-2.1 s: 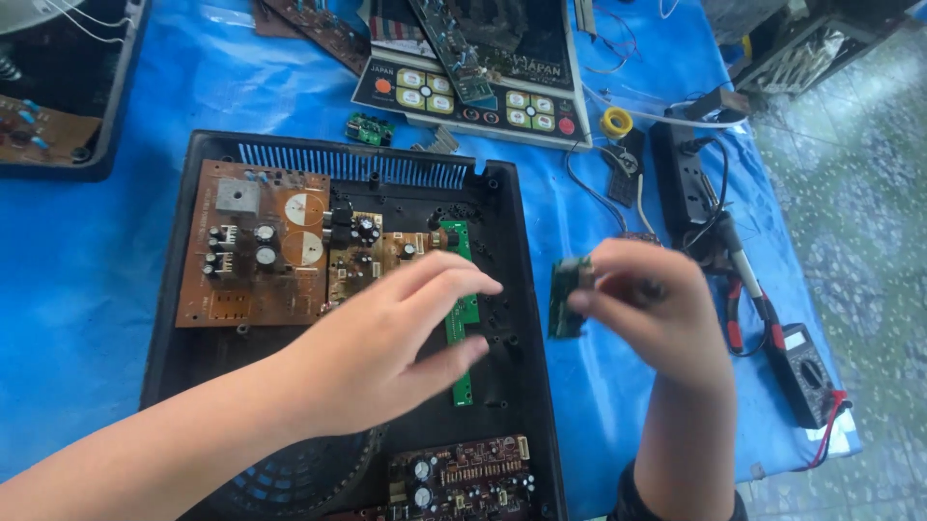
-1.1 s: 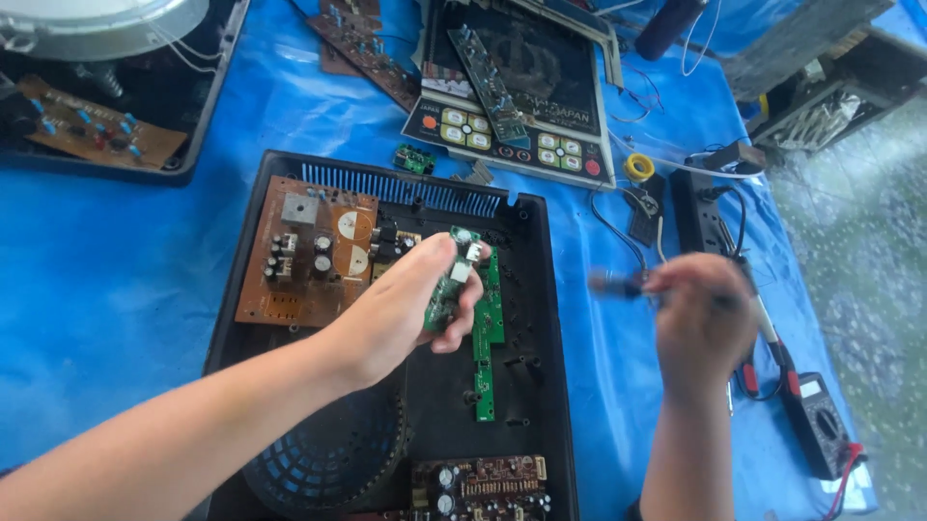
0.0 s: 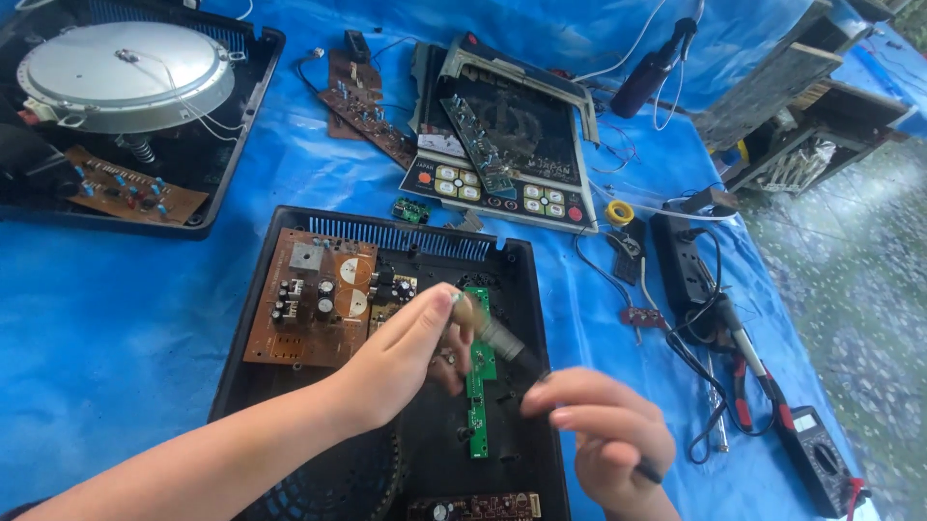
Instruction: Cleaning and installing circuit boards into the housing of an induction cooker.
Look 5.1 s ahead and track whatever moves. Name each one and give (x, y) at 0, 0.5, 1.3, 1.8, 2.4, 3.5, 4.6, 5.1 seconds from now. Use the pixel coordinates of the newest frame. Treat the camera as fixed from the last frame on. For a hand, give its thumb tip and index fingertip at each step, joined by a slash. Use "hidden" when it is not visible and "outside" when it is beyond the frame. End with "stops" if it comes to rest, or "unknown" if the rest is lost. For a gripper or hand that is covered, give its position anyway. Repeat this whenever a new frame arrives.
green circuit board with metal connectors: (455, 330) (430, 317) (422, 309) (429, 303) (425, 310) (433, 315) (441, 326) (435, 315)
paintbrush with black handle: (539, 373) (497, 367) (502, 363) (482, 384) (486, 412) (497, 411) (515, 366) (487, 396)
left hand: (448, 294)/(475, 331) (426, 272)/(467, 303) (415, 260)/(458, 281) (419, 264)/(461, 290) (426, 267)/(466, 285) (438, 269)/(473, 290) (439, 277)/(480, 304) (433, 277)/(463, 303)
right hand: (624, 447)/(555, 421) (537, 431)/(496, 431) (522, 435)/(489, 435) (501, 460)/(474, 458) (532, 469)/(500, 486) (557, 458)/(520, 479) (559, 448)/(509, 439) (501, 461)/(502, 479)

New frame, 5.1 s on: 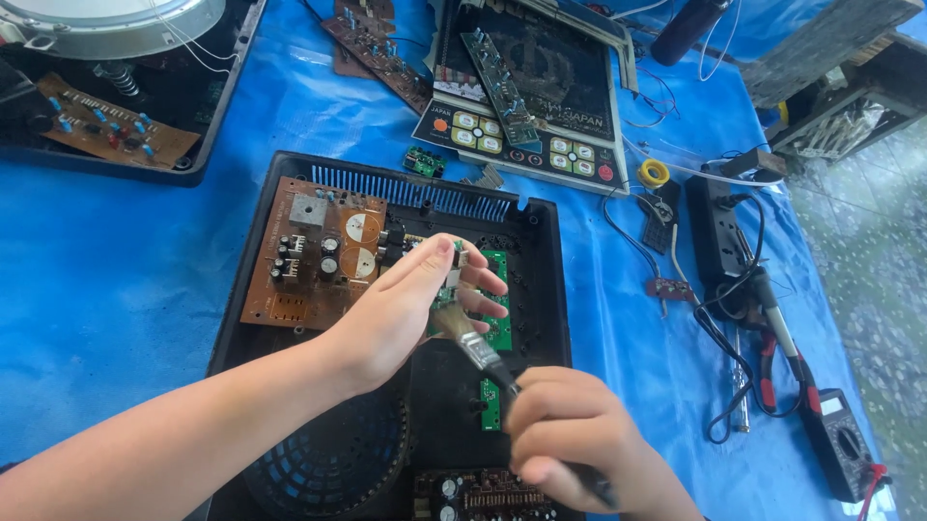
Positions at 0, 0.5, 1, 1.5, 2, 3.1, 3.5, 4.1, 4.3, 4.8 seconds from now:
green circuit board with metal connectors: (450, 285) (452, 286) (457, 294) (454, 295) (431, 307) (421, 343) (423, 336) (425, 340) (418, 342) (441, 335)
paintbrush with black handle: (510, 385) (505, 375) (517, 385) (528, 415) (517, 404) (497, 408) (502, 428) (504, 406) (536, 459) (579, 384)
left hand: (449, 242)/(482, 273) (451, 242)/(479, 275) (456, 248)/(491, 285) (447, 241)/(485, 279) (456, 240)/(467, 294) (470, 257)/(449, 311) (467, 253)/(464, 301) (471, 260)/(465, 316) (461, 259)/(445, 313) (451, 251)/(456, 273)
right hand: (527, 468)/(521, 475) (522, 475)/(495, 464) (573, 463)/(528, 479) (583, 466)/(569, 496) (571, 480)/(524, 491) (557, 496)/(497, 504) (578, 492)/(524, 517) (573, 490)/(514, 496) (644, 485)/(539, 513) (519, 453)/(501, 398)

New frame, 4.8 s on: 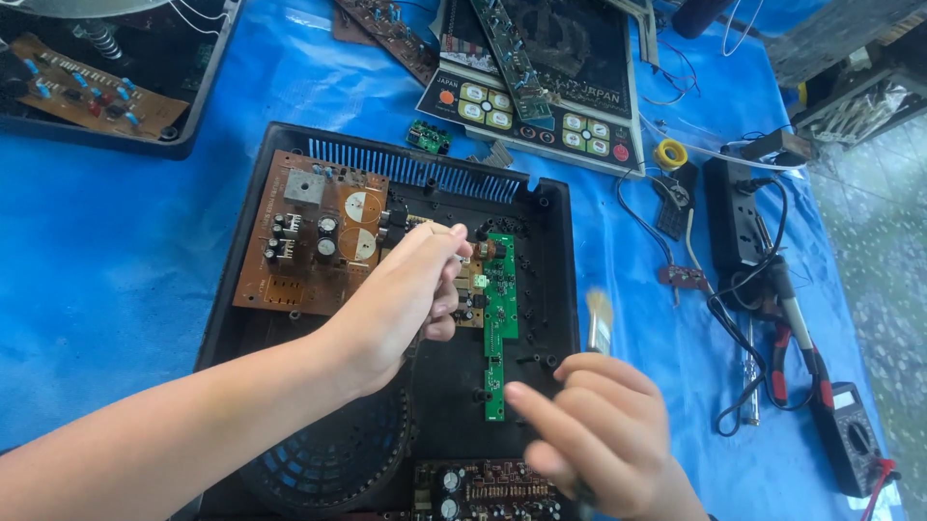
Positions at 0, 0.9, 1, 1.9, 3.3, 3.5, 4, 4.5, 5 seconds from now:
green circuit board with metal connectors: (446, 326) (487, 314) (495, 312) (456, 339) (466, 345) (466, 346) (469, 346) (476, 346) (459, 347)
paintbrush with black handle: (595, 384) (540, 403) (564, 387) (536, 360) (525, 359) (525, 359) (530, 362) (564, 352) (610, 287)
left hand: (456, 235)/(462, 258) (497, 266)/(497, 298) (485, 260)/(492, 233) (415, 306)/(412, 308) (406, 346)/(420, 345) (408, 347)/(421, 341) (407, 346)/(422, 338) (427, 323)/(421, 339) (214, 176)/(189, 261)
right hand: (530, 458)/(509, 395) (510, 355)/(495, 353) (527, 348)/(511, 333) (506, 352)/(489, 338) (505, 349)/(491, 329) (506, 349)/(492, 328) (504, 348)/(495, 333) (523, 326)/(522, 316) (579, 276)/(580, 271)

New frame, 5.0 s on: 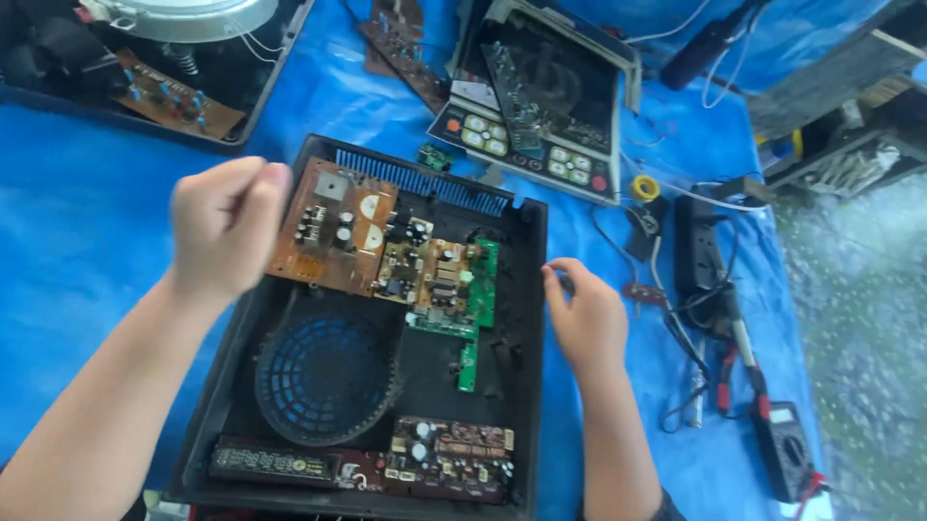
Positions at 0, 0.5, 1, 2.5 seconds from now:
paintbrush with black handle: (566, 285) (587, 279) (483, 162) (697, 152)
left hand: (273, 171)/(250, 227) (260, 175)/(238, 222) (285, 178)/(262, 230) outside
right hand: (541, 274)/(544, 271) (567, 267)/(571, 252) (464, 170)/(455, 163) (760, 66)/(758, 97)

